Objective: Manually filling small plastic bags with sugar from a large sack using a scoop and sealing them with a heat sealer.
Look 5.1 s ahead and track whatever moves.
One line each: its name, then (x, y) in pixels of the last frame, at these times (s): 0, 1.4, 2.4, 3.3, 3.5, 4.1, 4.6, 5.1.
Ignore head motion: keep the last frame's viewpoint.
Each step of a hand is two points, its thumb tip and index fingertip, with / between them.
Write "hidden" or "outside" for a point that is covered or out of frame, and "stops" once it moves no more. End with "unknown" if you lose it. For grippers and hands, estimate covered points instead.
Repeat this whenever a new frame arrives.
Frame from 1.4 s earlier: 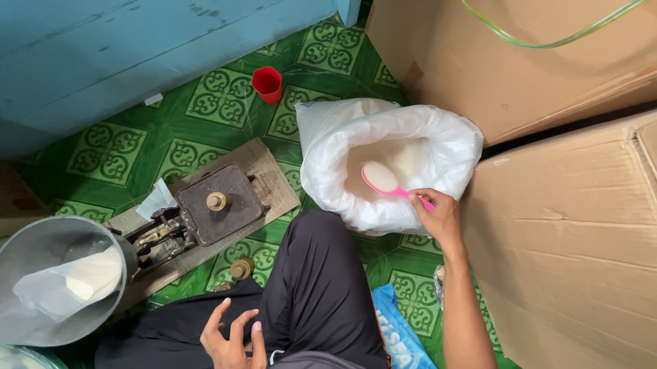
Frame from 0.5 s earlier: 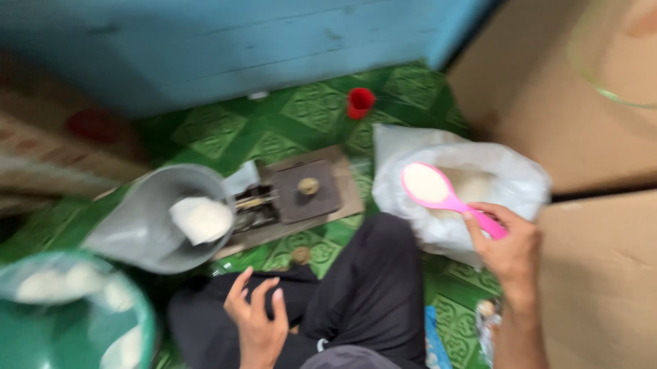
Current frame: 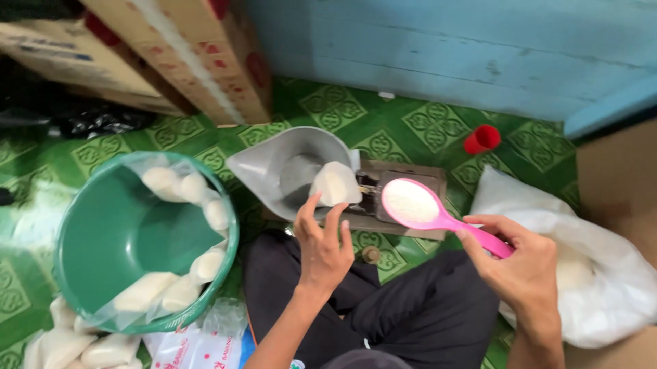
pink plastic scoop: (439, 217) (352, 183) (572, 286) (556, 279) (546, 279) (585, 289) (568, 270) (430, 217)
left hand: (344, 225)/(345, 204) (332, 207)/(330, 208) (422, 309)/(430, 299) unknown
right hand: (465, 236)/(471, 219) (368, 199)/(371, 196) (584, 314)/(584, 304) (570, 302)/(568, 301) (562, 303)/(561, 302) (588, 309)/(600, 308) (593, 301)/(604, 290) (458, 236)/(465, 221)

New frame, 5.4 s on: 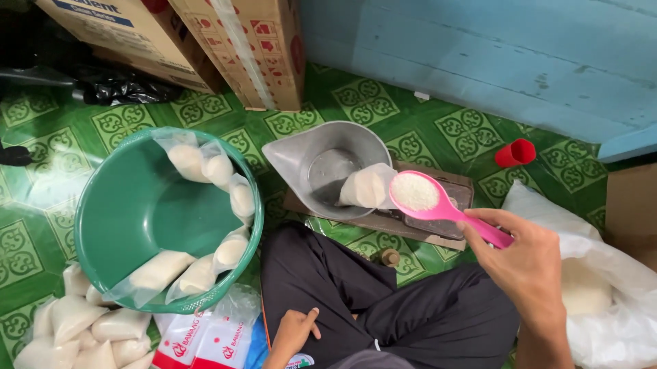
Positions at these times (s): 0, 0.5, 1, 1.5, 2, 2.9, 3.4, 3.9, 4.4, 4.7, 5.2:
pink plastic scoop: (445, 209) (431, 197) (434, 198) (451, 200) (453, 199) (438, 196) (458, 199) (439, 197) (433, 194) stops
right hand: (465, 228)/(473, 211) (450, 210)/(454, 198) (452, 212)/(454, 199) (472, 218)/(481, 199) (472, 218)/(484, 200) (456, 215)/(464, 197) (477, 217)/(488, 203) (454, 217)/(461, 200) (448, 211)/(453, 198) stops

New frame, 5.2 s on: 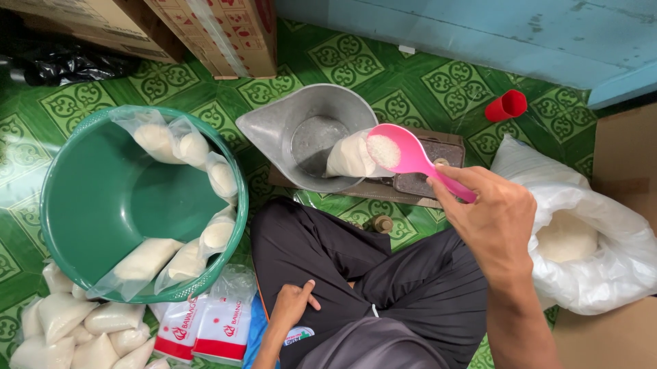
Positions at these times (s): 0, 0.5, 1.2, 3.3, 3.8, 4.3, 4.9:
pink plastic scoop: (419, 161) (417, 161) (411, 162) (613, 271) (599, 251) (604, 268) (630, 264)
right hand: (437, 180)/(442, 166) (435, 178)/(438, 167) (430, 178)/(430, 172) (615, 310)/(613, 290) (593, 259)/(608, 255) (619, 296)/(629, 299) outside

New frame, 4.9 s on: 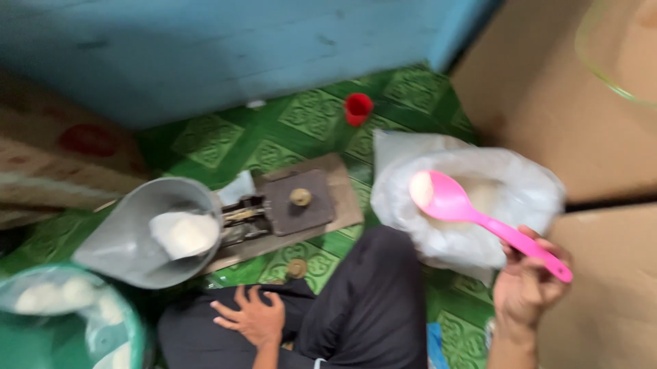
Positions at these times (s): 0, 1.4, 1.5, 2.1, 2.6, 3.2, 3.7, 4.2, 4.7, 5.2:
pink plastic scoop: (474, 215) (213, 232) (211, 232) (229, 228) (241, 226) (243, 236) (239, 230) (241, 223) (243, 223) (247, 234)
right hand: (532, 254)/(545, 243) (246, 252)/(249, 240) (242, 254)/(247, 240) (264, 248)/(279, 232) (277, 253)/(294, 227) (279, 258)/(281, 250) (273, 255)/(283, 244) (277, 255)/(295, 228) (278, 252)/(295, 234) (281, 256)/(289, 251)

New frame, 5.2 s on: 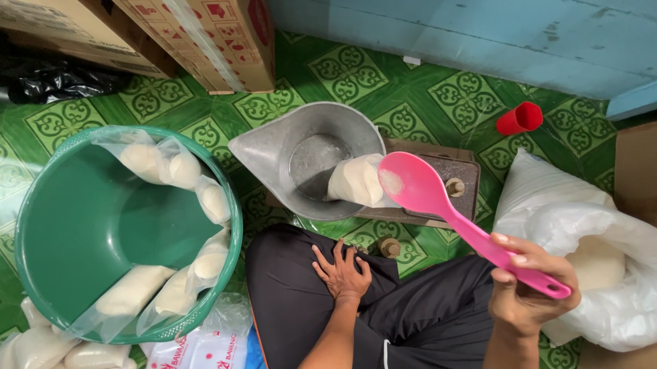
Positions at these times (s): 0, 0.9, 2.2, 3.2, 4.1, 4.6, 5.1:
pink plastic scoop: (455, 217) (426, 222) outside (641, 317) (518, 239) (481, 227) (445, 229)
left hand: (360, 262)/(354, 252) (359, 262)/(353, 252) (351, 257)/(347, 256) (349, 261)/(346, 265) (351, 265)/(346, 257) stops
right hand: (496, 260)/(523, 263) (449, 272)/(462, 276) outside outside (593, 302)/(603, 281) (546, 285)/(559, 265) (486, 276)/(504, 274)

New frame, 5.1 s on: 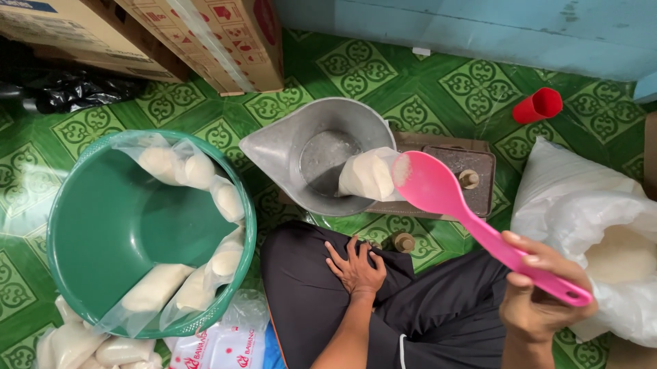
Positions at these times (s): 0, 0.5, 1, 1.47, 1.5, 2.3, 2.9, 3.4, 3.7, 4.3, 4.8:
pink plastic scoop: (467, 217) (482, 205) (504, 199) (503, 199) (505, 199) outside outside (578, 258) (521, 233) (489, 223) (494, 225)
left hand: (374, 256)/(369, 247) (374, 256)/(369, 248) (374, 256)/(370, 248) (375, 255)/(370, 247) (375, 255)/(370, 247) (371, 254)/(366, 254) (365, 257)/(362, 259) (377, 260)/(372, 256) (373, 261)/(369, 254) stops
right hand: (511, 263)/(530, 260) (537, 254)/(554, 236) (584, 252)/(588, 228) (584, 251)/(589, 229) (585, 251)/(590, 230) outside outside (647, 321)/outside (592, 287)/(598, 268) (560, 269)/(562, 250) (551, 272)/(564, 254)

